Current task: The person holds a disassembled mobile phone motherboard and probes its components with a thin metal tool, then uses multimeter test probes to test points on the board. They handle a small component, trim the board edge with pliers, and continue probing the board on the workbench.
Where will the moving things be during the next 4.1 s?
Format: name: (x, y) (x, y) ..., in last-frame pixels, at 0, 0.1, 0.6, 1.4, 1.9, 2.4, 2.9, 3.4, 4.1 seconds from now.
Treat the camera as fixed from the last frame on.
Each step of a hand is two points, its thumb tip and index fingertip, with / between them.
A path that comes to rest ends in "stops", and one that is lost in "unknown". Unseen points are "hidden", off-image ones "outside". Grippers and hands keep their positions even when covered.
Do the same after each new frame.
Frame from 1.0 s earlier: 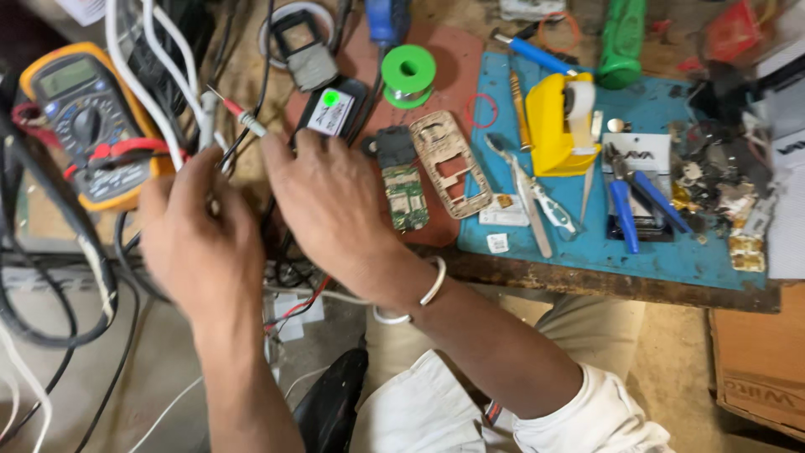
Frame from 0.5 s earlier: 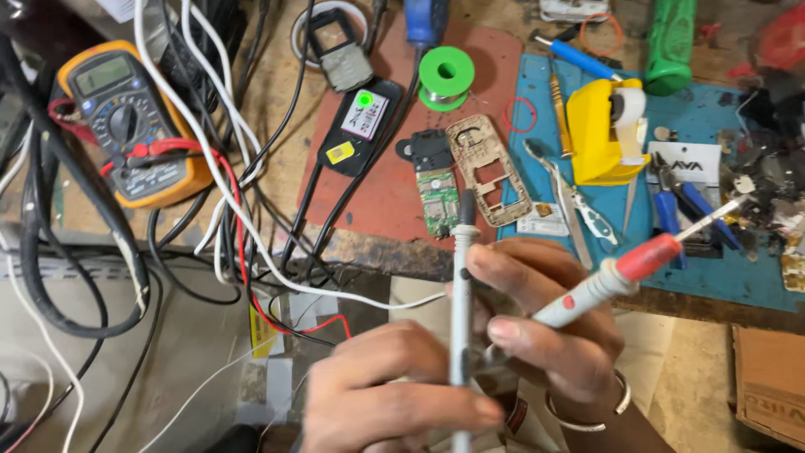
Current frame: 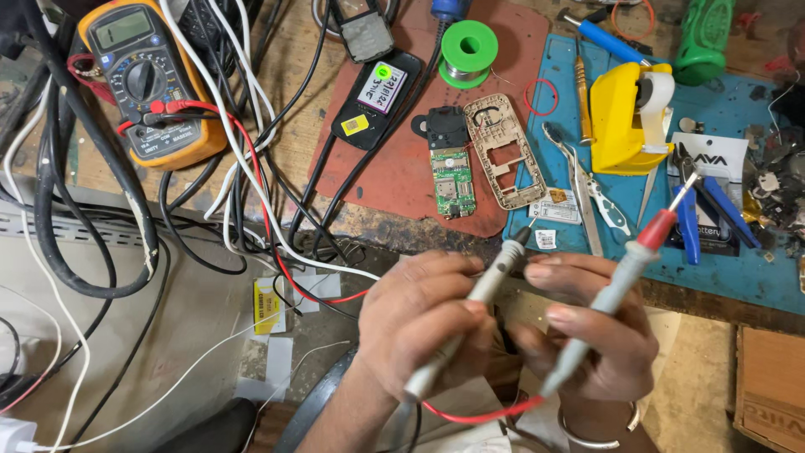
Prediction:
red-tipped multimeter probe: (609, 299) (610, 286) (552, 300) (584, 246) (552, 291) stops
black-tipped multimeter probe: (468, 311) (427, 282) (400, 279) (399, 289) (393, 273) (406, 272) stops
left hand: (485, 317)/(468, 305) (441, 295)/(426, 276) (403, 295)/(393, 273) (462, 266)/(444, 239) (448, 240)/(428, 229) (456, 235)/(435, 225) stops
right hand: (536, 347)/(563, 302) (619, 369)/(606, 289) (560, 314)/(548, 267) (521, 268)/(551, 230) (504, 249)/(523, 229) (497, 247)/(513, 228) stops

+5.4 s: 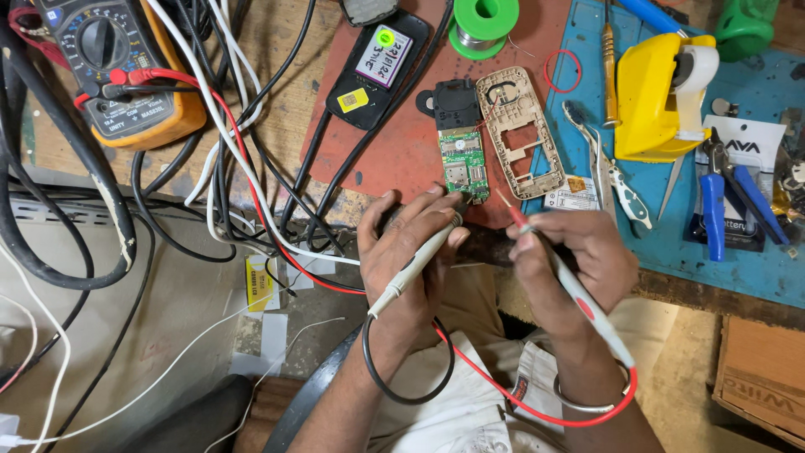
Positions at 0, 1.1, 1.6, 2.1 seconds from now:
red-tipped multimeter probe: (575, 292) (407, 369) (402, 281) (428, 284)
black-tipped multimeter probe: (413, 267) (533, 355) (591, 288) (580, 283)
left hand: (462, 233)/(446, 216) (473, 356)/(466, 321) (457, 243)/(441, 229) (468, 238)/(453, 222)
right hand: (526, 232)/(540, 221) (529, 288)/(561, 274) (548, 238)/(568, 223) (515, 246)/(540, 232)

